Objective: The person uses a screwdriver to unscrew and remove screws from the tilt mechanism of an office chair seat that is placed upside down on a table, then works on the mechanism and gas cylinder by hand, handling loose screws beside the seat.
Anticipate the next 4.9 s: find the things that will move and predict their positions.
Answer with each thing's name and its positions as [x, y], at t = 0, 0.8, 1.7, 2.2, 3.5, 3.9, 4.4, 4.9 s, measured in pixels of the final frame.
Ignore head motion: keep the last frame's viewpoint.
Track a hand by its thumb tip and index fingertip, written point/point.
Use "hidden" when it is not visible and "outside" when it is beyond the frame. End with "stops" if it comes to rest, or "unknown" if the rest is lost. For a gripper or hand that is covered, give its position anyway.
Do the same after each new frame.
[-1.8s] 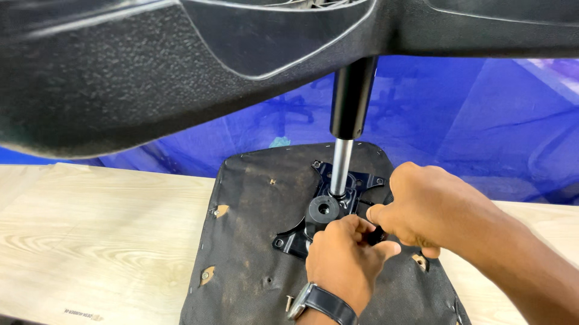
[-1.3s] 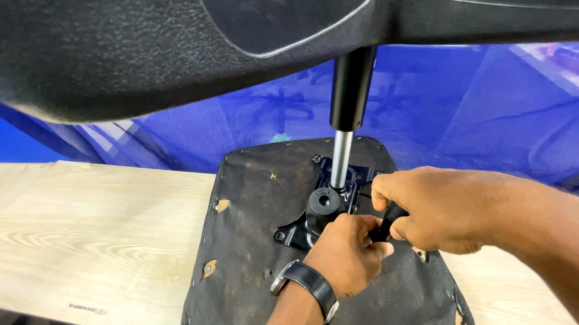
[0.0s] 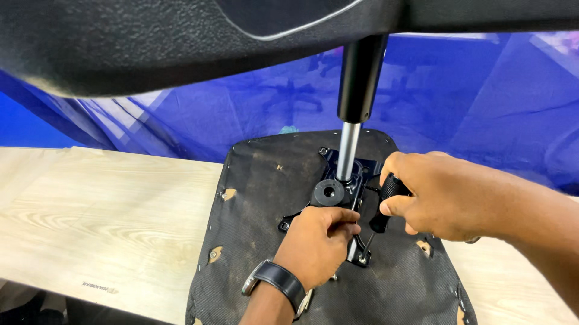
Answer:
black-handled screwdriver: [383, 213] [385, 219] [383, 214] [391, 219] [370, 209] [370, 212] [389, 225] [381, 222]
left hand: [350, 227]/[358, 219] [399, 237]/[379, 223] [361, 231]/[364, 221] [398, 238]/[388, 222] [376, 233]/[375, 232] [366, 238]/[363, 214] [406, 252]/[378, 229] [376, 243]/[378, 221]
right hand: [385, 206]/[396, 200] [390, 195]/[420, 232] [380, 194]/[415, 215] [376, 202]/[416, 213] [375, 215]/[382, 197] [367, 205]/[373, 195] [398, 203]/[435, 244] [401, 221]/[404, 212]

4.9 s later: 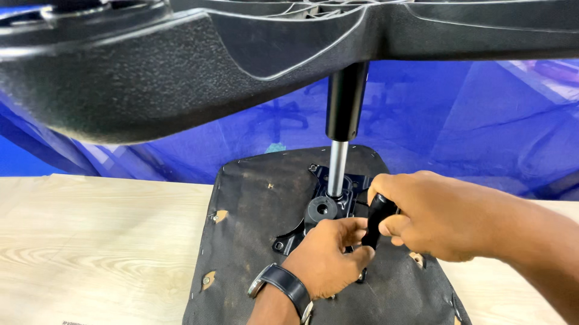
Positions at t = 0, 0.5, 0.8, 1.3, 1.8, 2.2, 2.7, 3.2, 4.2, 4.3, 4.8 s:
black-handled screwdriver: [373, 231] [377, 229] [364, 222] [360, 221] [380, 224] [370, 225] [373, 229] [368, 222] [369, 217] [369, 218] [365, 220]
left hand: [369, 252]/[370, 230] [402, 258]/[364, 239] [378, 245]/[367, 243] [373, 240]/[356, 241] [390, 245]/[370, 228] [360, 241]/[353, 230] [389, 249]/[367, 234] [368, 242]/[368, 230] [372, 233]/[364, 224] [382, 236]/[362, 236] [377, 236]/[369, 236]
right hand: [392, 229]/[394, 220] [383, 210]/[422, 242] [374, 223]/[372, 206] [346, 194]/[382, 199] [372, 204]/[406, 220] [370, 217]/[377, 210] [363, 198]/[401, 215] [368, 210]/[384, 205] [366, 204]/[392, 206] [359, 198]/[399, 209] [378, 208]/[376, 206]

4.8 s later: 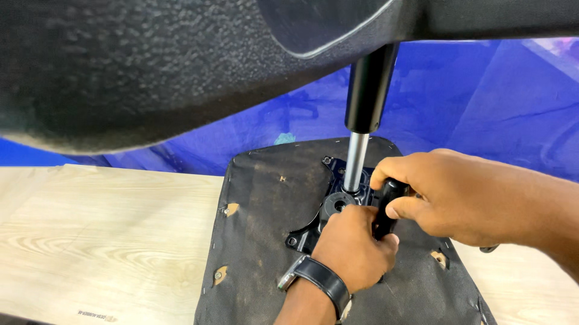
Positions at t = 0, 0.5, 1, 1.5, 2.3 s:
left hand: [396, 239]/[387, 238] [399, 236]/[383, 232] [402, 248]/[380, 235] [364, 231]/[358, 221] [351, 245]/[345, 233]
right hand: [398, 209]/[395, 206] [398, 207]/[390, 192] [383, 196]/[441, 214] [387, 201]/[404, 201] [386, 206]/[424, 218]

